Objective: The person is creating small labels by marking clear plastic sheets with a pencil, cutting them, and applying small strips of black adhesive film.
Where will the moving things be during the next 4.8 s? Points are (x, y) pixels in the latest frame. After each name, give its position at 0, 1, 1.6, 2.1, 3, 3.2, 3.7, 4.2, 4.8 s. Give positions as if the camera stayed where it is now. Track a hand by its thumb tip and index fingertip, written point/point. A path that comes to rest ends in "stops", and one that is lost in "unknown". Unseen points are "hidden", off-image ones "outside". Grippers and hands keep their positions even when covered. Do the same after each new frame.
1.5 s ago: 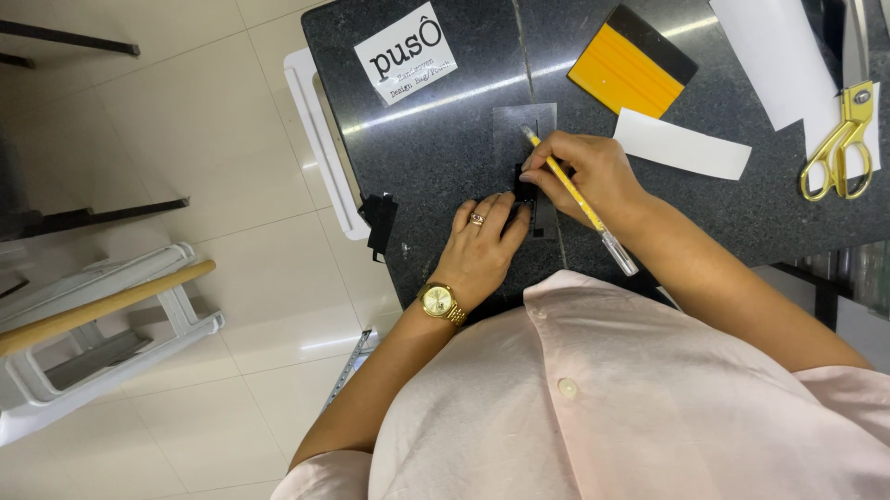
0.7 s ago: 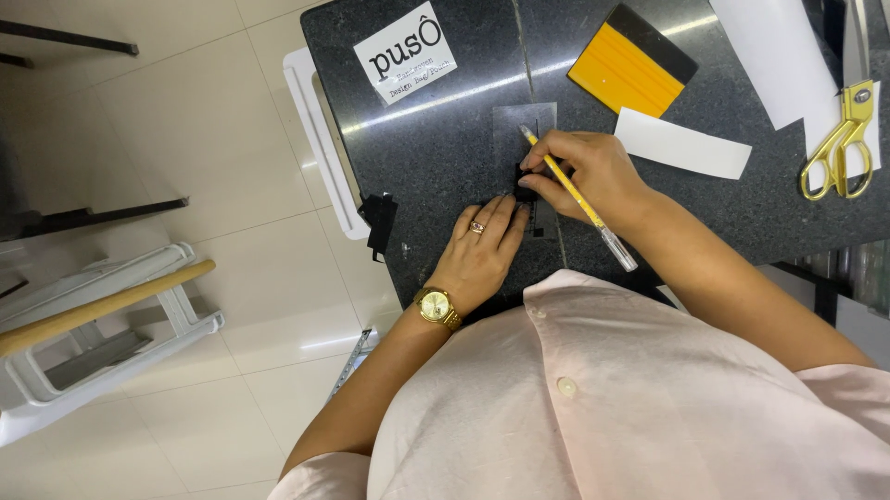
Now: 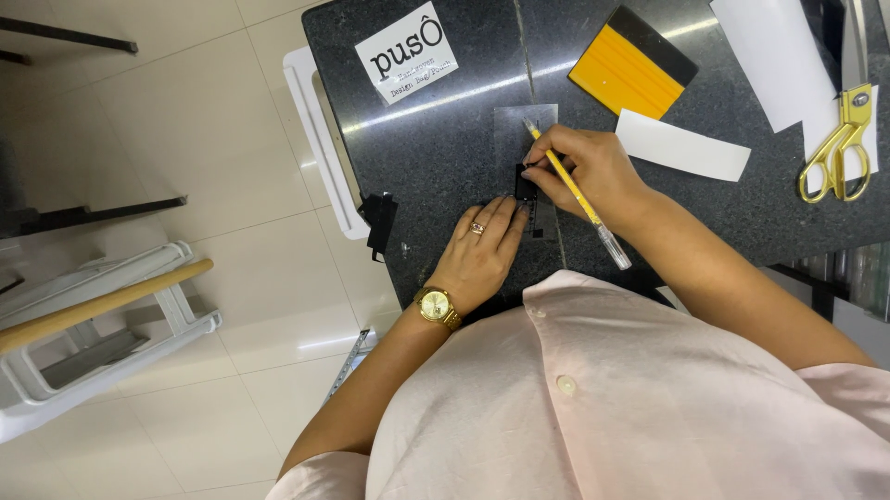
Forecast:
right hand: (529, 169)/(530, 157) (531, 186)/(539, 165) (534, 186)/(539, 164) (530, 190)/(536, 167) (531, 190)/(537, 165) (535, 191)/(541, 166) (533, 191)/(543, 166) (535, 188)/(545, 164) (531, 195)/(541, 165)

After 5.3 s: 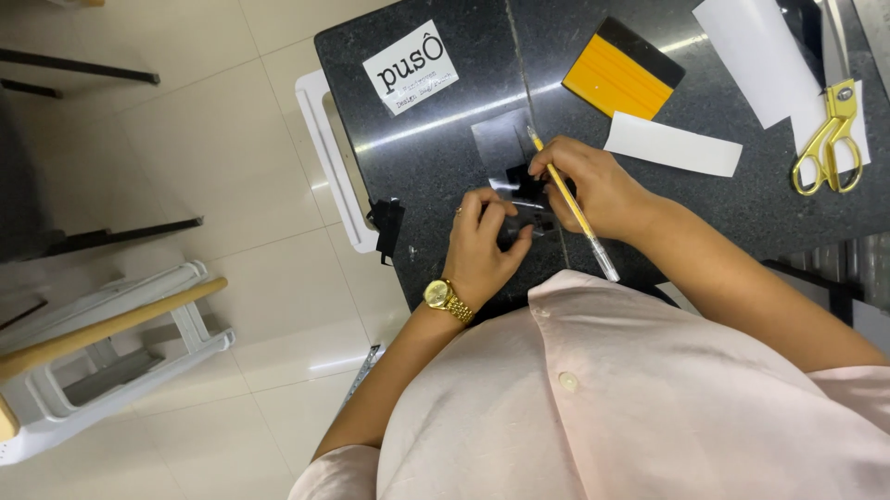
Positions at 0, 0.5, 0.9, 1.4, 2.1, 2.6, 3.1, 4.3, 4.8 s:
yellow pencil-style craft knife: (573, 204) (592, 204) (604, 196) (658, 192) (608, 199) stops
gold-handled scissors: (839, 108) (839, 108) (839, 108) (839, 108) (839, 108) (828, 101) (813, 179) (671, 221) (747, 160)
clear plastic sheet with black film label: (516, 181) (526, 187) (541, 207) (551, 222) (551, 206) (559, 209) (544, 220) (551, 239) (526, 213)
black film offcut strip: (533, 185) (543, 186) (557, 178) (551, 173) (541, 160) (562, 143) (555, 153) (564, 177) (531, 157)
left hand: (524, 228)/(511, 216) (528, 216)/(529, 209) (540, 228)/(553, 200) (542, 229)/(553, 193) (541, 217)/(540, 179) (552, 208)/(564, 156) (542, 226)/(557, 168) (538, 239)/(567, 189) (517, 221)/(542, 163)
right hand: (548, 185)/(536, 170) (563, 182)/(541, 167) (582, 183)/(548, 165) (617, 161)/(606, 133) (741, 182)/(742, 177) (822, 165)/(852, 119) (848, 225)/(812, 161) (740, 271)/(687, 215) (759, 203)/(746, 146)

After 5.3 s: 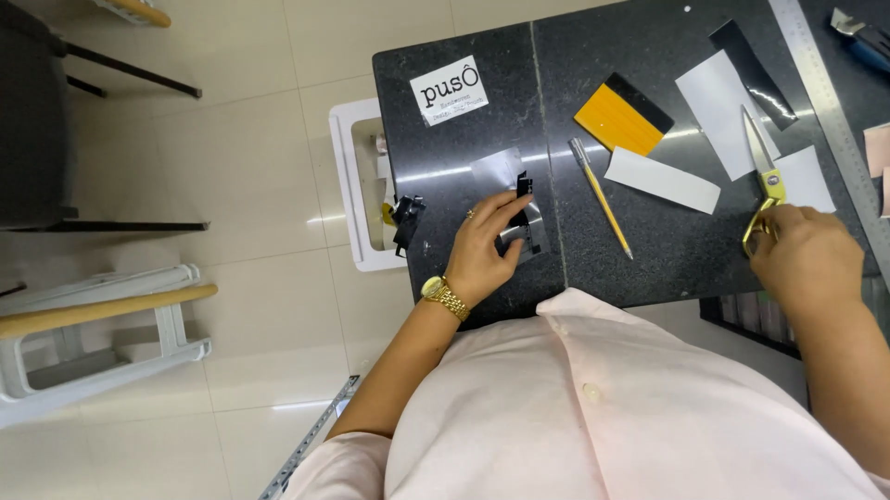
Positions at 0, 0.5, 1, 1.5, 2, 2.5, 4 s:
clear plastic sheet with black film label: (512, 208) (511, 214) (532, 242) (502, 212) (504, 187) (520, 194) (528, 199)
black film offcut strip: (524, 185) (512, 183) (395, 221) (400, 212) hidden hidden hidden
left hand: (518, 237)/(529, 197) (520, 251)/(532, 214) (529, 248)/(533, 229) (521, 248)/(526, 212) (532, 219)/(513, 192) (537, 233)/(496, 196) (492, 241)/(481, 170)
right hand: (769, 237)/(771, 219) (531, 195)/(530, 188) (405, 221)/(403, 211) (454, 154)/(447, 128) (544, 218)/(550, 184) (536, 217)/(550, 167) (567, 187)/(574, 155)

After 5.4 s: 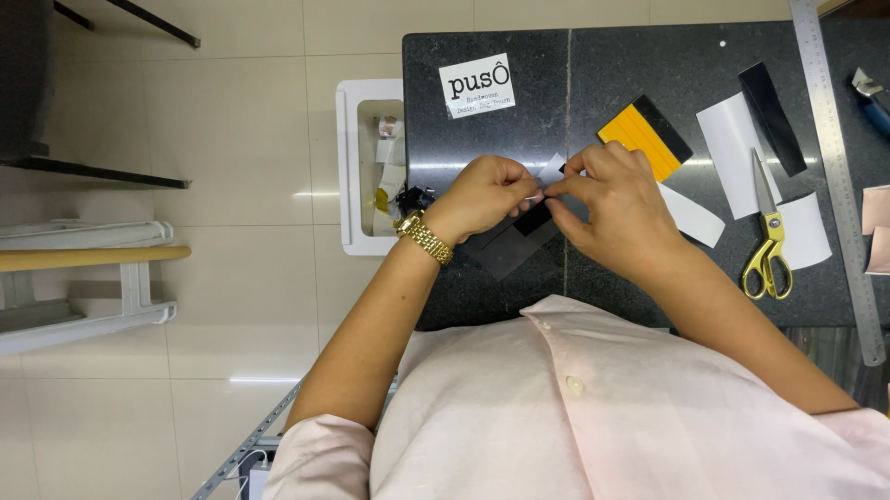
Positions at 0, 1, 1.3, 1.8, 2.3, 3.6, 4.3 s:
right hand: (553, 201)/(555, 194) (551, 211)/(552, 209) (550, 213)/(551, 211) (556, 202)/(550, 201) (550, 211)/(549, 207) (549, 203)/(543, 201) (549, 210)/(555, 213)

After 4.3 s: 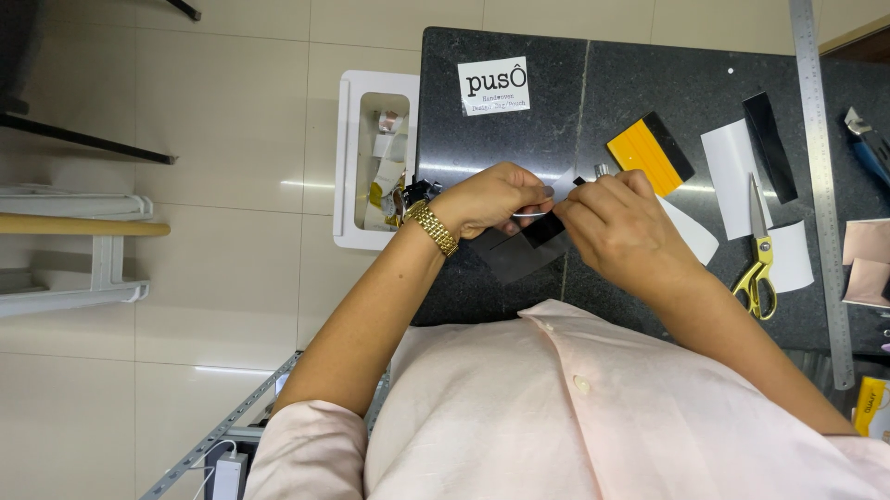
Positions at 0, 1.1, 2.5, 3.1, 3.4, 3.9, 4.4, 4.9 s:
yellow pencil-style craft knife: (602, 171) (602, 171) (602, 171) (602, 171) (602, 171) (602, 171) (602, 171) (628, 216)
clear plastic sheet with black film label: (535, 232) (539, 237) (525, 222) (530, 236) (521, 230) (522, 226) (527, 221) (527, 214)
left hand: (546, 197)/(550, 215) (551, 202)/(556, 220) (494, 190)/(503, 168) (502, 261)/(504, 253) (508, 247)/(510, 237) (510, 242)/(508, 239) (512, 226)/(503, 231) (510, 221)/(507, 225)
right hand: (561, 211)/(567, 215) (577, 216)/(567, 223) (542, 260)/(565, 203) (570, 211)/(556, 211) (561, 197)/(531, 198) (571, 207)/(529, 197) (564, 181)/(557, 176) (610, 265)/(629, 279)

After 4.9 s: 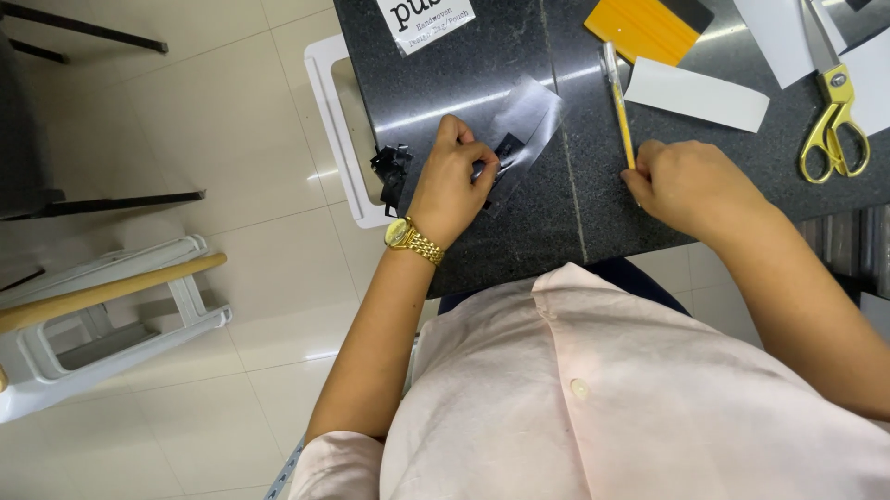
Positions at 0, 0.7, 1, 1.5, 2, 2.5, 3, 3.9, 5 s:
yellow pencil-style craft knife: (620, 114) (569, 210) (563, 208) (566, 209) (588, 183) (582, 149) (579, 168) stops
left hand: (493, 162)/(492, 167) (491, 166)/(488, 168) (491, 166)/(486, 168) (491, 167)/(486, 169) (494, 180)/(489, 181) (497, 186)/(496, 183) (494, 173)/(491, 174) stops
right hand: (629, 172)/(657, 181) (509, 185)/(516, 190) (510, 181)/(519, 188) (512, 182)/(520, 191) (531, 160)/(534, 164) (528, 158)/(526, 158) (522, 178)/(525, 182) stops

